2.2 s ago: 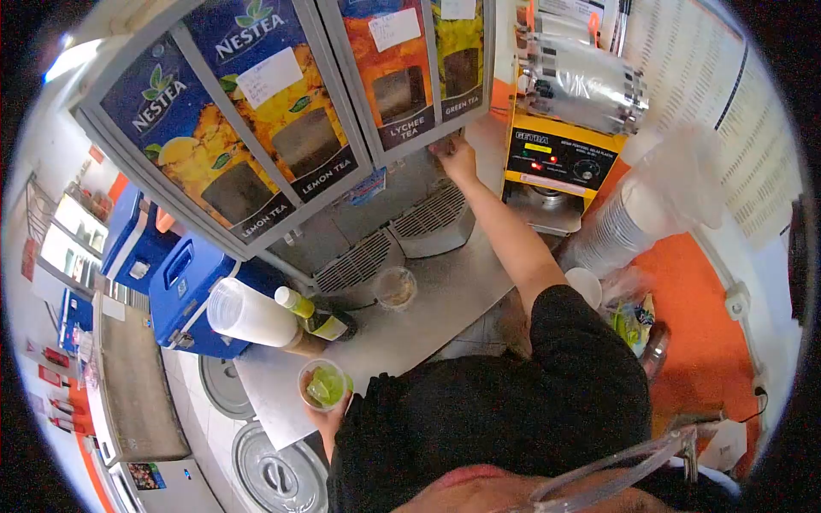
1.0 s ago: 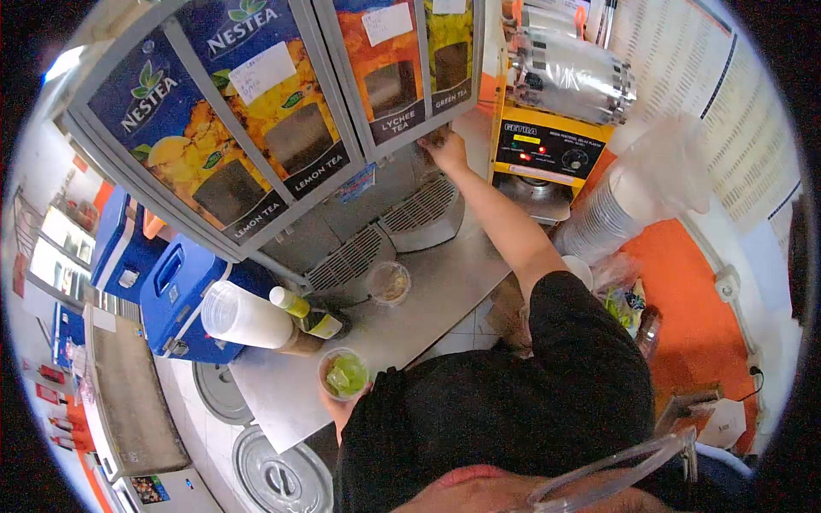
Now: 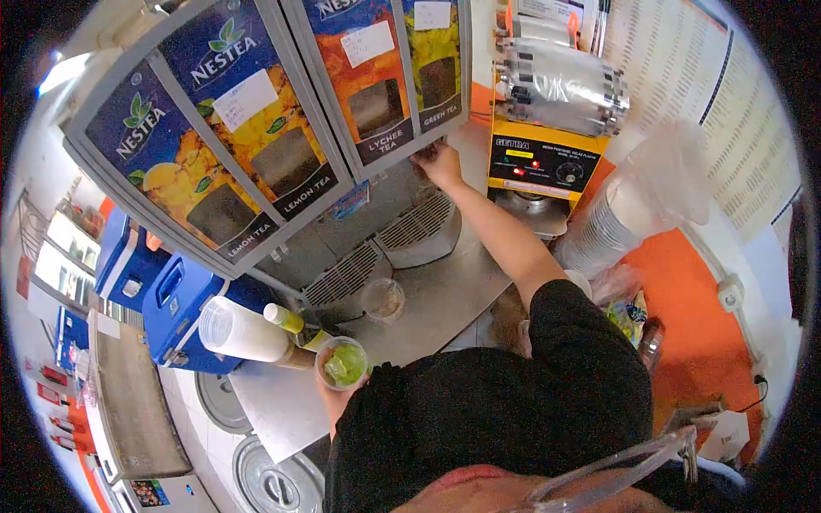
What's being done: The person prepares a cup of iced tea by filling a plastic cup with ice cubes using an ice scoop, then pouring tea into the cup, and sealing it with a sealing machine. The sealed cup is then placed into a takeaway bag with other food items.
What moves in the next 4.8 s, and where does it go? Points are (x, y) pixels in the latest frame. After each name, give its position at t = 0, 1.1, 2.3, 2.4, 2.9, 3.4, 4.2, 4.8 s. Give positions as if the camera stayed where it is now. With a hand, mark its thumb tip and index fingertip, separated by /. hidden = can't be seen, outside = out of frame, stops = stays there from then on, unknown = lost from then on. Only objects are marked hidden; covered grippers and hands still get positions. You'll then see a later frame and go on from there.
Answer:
clear plastic cup of iced drink: hidden (386, 293) (365, 317) (366, 318) (373, 319) (376, 316) (387, 326) (545, 277)
clear measuring cylinder: (425, 155) (404, 247) (429, 161) (429, 163) (419, 179) (384, 256) (404, 207) (404, 207)
right hand: (412, 157)/(422, 146) (412, 265)/(383, 258) (417, 157)/(425, 145) (419, 156)/(425, 144) (410, 185)/(416, 163) (395, 286)/(365, 290) (397, 254)/(414, 210) (529, 299)/(554, 244)

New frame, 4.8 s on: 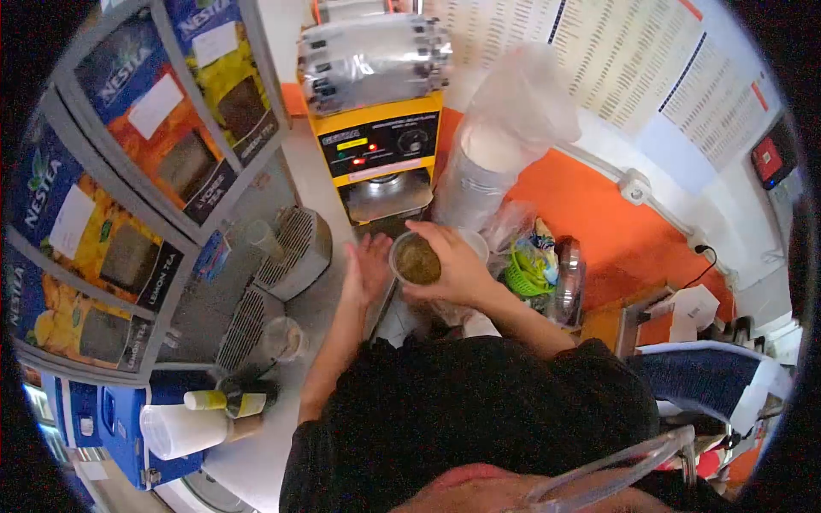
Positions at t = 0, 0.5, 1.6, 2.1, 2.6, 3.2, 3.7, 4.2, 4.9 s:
clear plastic cup of iced drink: (416, 260) (392, 190) hidden hidden hidden hidden hidden hidden hidden
sealer lever with black grip: hidden hidden hidden outside outside (485, 3) (492, 116) stops
left hand: (366, 254)/(373, 232) (390, 292)/(387, 263) (373, 196)/(381, 181) (386, 59)/outside (387, 77)/(387, 17) (383, 80)/(392, 62) (386, 91)/(391, 62) (406, 245)/(398, 219) (350, 347)/(347, 343)
right hand: (409, 288)/(411, 224) (387, 212)/(392, 166) (453, 144)/(461, 120) outside outside outside (543, 138)/(526, 153) (544, 129)/(528, 146) (561, 127)/(528, 147)

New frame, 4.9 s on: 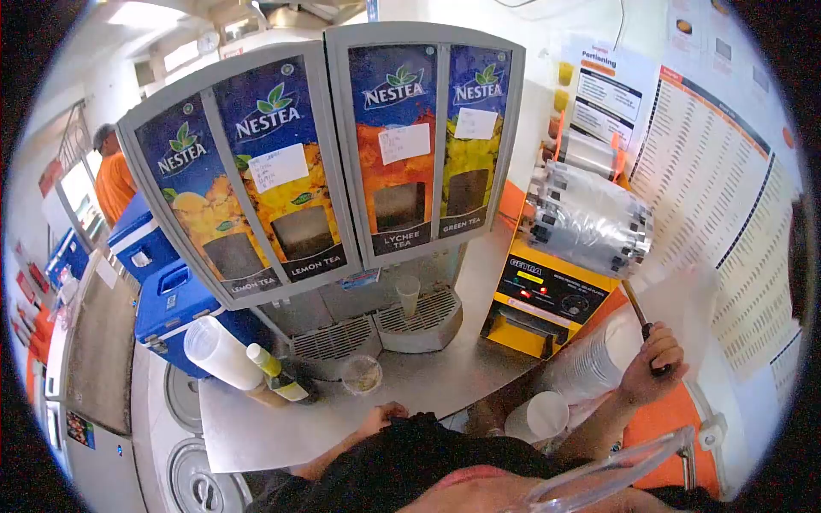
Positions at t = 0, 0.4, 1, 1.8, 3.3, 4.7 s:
sealer lever with black grip: (645, 330) (646, 330) (648, 330) (650, 331) (656, 129) (656, 129)
left hand: (404, 421)/(404, 415) (399, 413)/(403, 409) (397, 414)/(401, 408) (400, 410)/(404, 408) (404, 416)/(404, 409) (508, 332)/(510, 320)
right hand: (685, 366)/(654, 369) (684, 367)/(654, 370) (683, 365)/(654, 369) (686, 357)/(656, 364) (589, 219)/(571, 163) (569, 253)/(576, 181)

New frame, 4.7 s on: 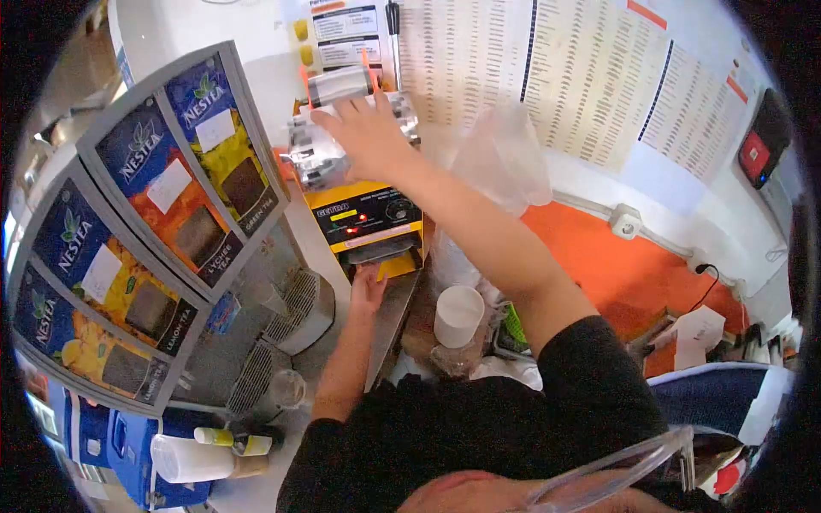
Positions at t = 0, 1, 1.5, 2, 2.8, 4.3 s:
clear plastic cup of iced drink: hidden (381, 272) (427, 275) (451, 307) (516, 417) hidden
sliding metal cup tray of the sealer: (380, 253) (391, 295) (394, 275) (389, 247) (408, 276) hidden
left hand: (370, 269)/(365, 259) (342, 290)/(363, 280) (344, 322)/(377, 303) (335, 268)/(354, 251) (497, 416)/(503, 402) unknown
right hand: (351, 174)/(318, 115) (383, 279)/(384, 247) (430, 296)/(422, 242) (453, 332)/(459, 273) (524, 410)/(549, 389) unknown

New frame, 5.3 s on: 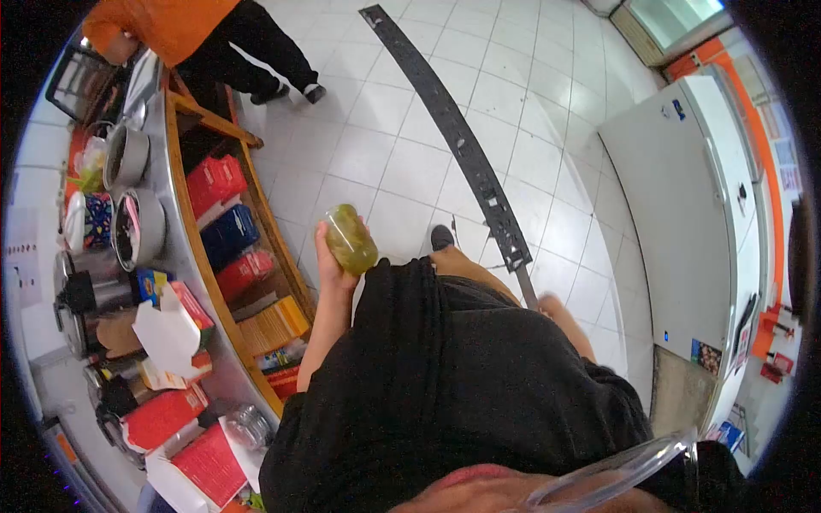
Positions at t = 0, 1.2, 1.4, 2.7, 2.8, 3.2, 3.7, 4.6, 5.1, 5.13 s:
clear plastic cup of iced drink: (349, 240) outside outside outside outside outside outside outside stops
left hand: (329, 223)/(333, 215) (275, 62)/(272, 70) (271, 67)/(268, 76) outside outside outside outside outside stops
right hand: (530, 298)/(535, 300) outside outside outside outside outside outside outside stops

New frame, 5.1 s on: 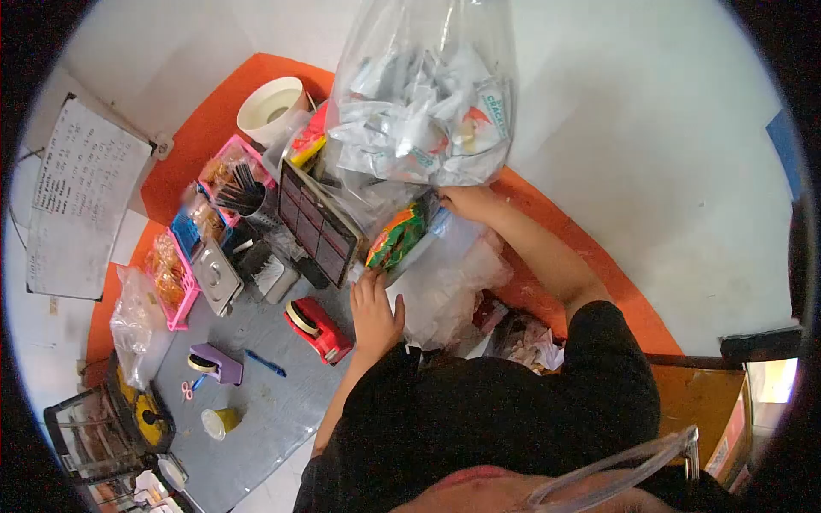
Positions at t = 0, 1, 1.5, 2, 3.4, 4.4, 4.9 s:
pack of clear plastic bags: (452, 221) (478, 237) (461, 284) (462, 285) (451, 267) stops
clear plastic takeaway bag: hidden hidden hidden hidden (322, 424) (275, 465) (258, 471)
left hand: (400, 299)/(382, 273) (444, 301)/(423, 264) (459, 298)/(467, 284) (451, 307)/(459, 292) (285, 444)/(289, 434) (239, 472)/(242, 461) (239, 472)/(239, 462)
right hand: (445, 203)/(437, 190) (532, 222)/(526, 220) (508, 314)/(503, 308) (496, 307)/(491, 295) (343, 415)/(347, 409) (287, 465)/(289, 461) (272, 482)/(276, 479)

